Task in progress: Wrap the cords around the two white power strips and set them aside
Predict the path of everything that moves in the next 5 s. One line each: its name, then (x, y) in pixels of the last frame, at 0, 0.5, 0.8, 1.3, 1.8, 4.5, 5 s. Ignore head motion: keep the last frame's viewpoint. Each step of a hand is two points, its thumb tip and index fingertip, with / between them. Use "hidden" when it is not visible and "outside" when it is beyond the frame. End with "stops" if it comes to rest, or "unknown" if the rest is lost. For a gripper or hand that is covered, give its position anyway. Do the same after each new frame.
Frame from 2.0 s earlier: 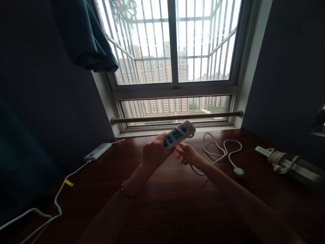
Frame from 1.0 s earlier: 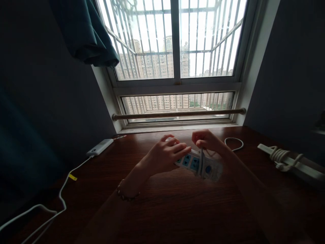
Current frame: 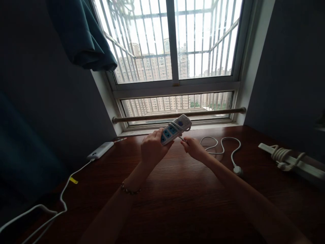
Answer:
white power strip with blue sockets: (175, 129) (177, 139) (185, 152) (203, 168) (185, 133) (164, 128) (179, 140)
left hand: (173, 141)/(164, 130) (174, 150)/(170, 137) (177, 161)/(181, 145) (189, 176)/(193, 152) (184, 149)/(179, 135) (166, 137)/(155, 126) (177, 151)/(173, 135)
right hand: (182, 142)/(184, 146) (185, 148)/(185, 147) (187, 160)/(187, 148) (185, 142)/(188, 144) unknown

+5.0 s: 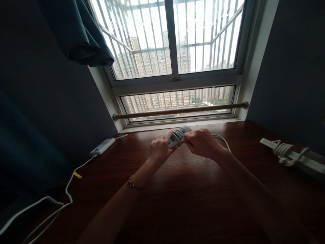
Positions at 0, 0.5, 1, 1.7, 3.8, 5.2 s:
white power strip with blue sockets: (178, 136) (204, 165) (184, 128) (175, 141) (184, 131) (182, 138)
left hand: (176, 147)/(172, 130) (191, 171)/(194, 148) (184, 145)/(177, 132) (178, 149)/(173, 142) (182, 144)/(178, 136) (183, 158)/(178, 144)
right hand: (185, 140)/(190, 142) (195, 151)/(193, 144) (185, 133)/(185, 137) (183, 144)/(185, 144) (182, 135)/(185, 145) (190, 150)/(196, 153)

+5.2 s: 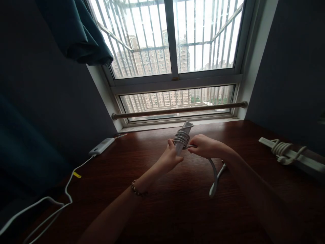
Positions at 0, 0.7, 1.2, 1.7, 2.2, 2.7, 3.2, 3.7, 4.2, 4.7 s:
white power strip with blue sockets: (182, 138) (192, 151) (210, 161) (183, 131) (155, 121) (179, 137) (193, 167) (192, 154) (194, 159) (199, 172)
left hand: (183, 157)/(178, 143) (178, 153)/(189, 146) (188, 172)/(196, 153) (178, 146)/(175, 134) (156, 130)/(158, 126) (178, 145)/(176, 141) (192, 167)/(196, 169) (187, 147)/(196, 159) (190, 147)/(199, 162) (195, 171)/(195, 169)
right hand: (190, 149)/(196, 152) (197, 151)/(189, 146) (191, 139)/(202, 140) unknown

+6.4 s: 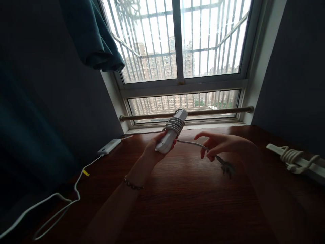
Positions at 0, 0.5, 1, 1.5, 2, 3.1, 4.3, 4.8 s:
white power strip with blue sockets: (172, 129) (166, 127) (183, 138) (189, 140) (204, 145) (180, 123) (186, 129) (178, 128)
right hand: (208, 155)/(195, 142) (213, 134)/(205, 132) (197, 134)/(197, 133) (190, 136)/(191, 138) (214, 136)/(211, 140) (183, 147)/(184, 141) (186, 141)/(196, 138) (177, 151)/(184, 136)

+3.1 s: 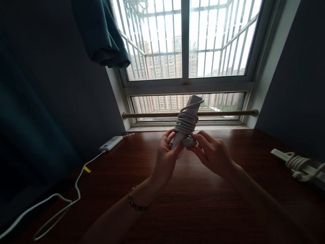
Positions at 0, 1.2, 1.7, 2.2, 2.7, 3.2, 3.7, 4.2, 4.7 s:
white power strip with blue sockets: (186, 123) (192, 129) (184, 128) (206, 148) (267, 166) (277, 167) (271, 165) (277, 165) (279, 167)
left hand: (184, 141)/(176, 129) (190, 146)/(187, 135) (187, 142)/(192, 136) (211, 168)/(213, 159) (218, 205)/(218, 184) (218, 209)/(219, 189) (218, 210)/(219, 191) (219, 213)/(220, 193) (218, 213)/(219, 192)
right hand: (190, 148)/(191, 142) (193, 142)/(203, 139) (183, 152)/(190, 137) (209, 177)/(210, 161) (281, 193)/(285, 177) (292, 188)/(292, 183) (284, 187)/(289, 177) (290, 188)/(295, 174) unknown

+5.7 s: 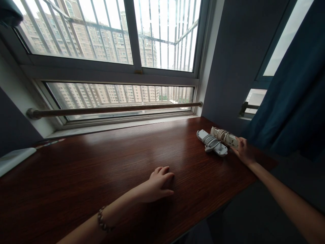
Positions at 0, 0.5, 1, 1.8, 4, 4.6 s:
right hand: (231, 147)/(236, 138) (229, 148)/(232, 140) (222, 149)/(226, 145) (221, 150)/(225, 141) (220, 148)/(224, 142) (221, 153)/(229, 149)

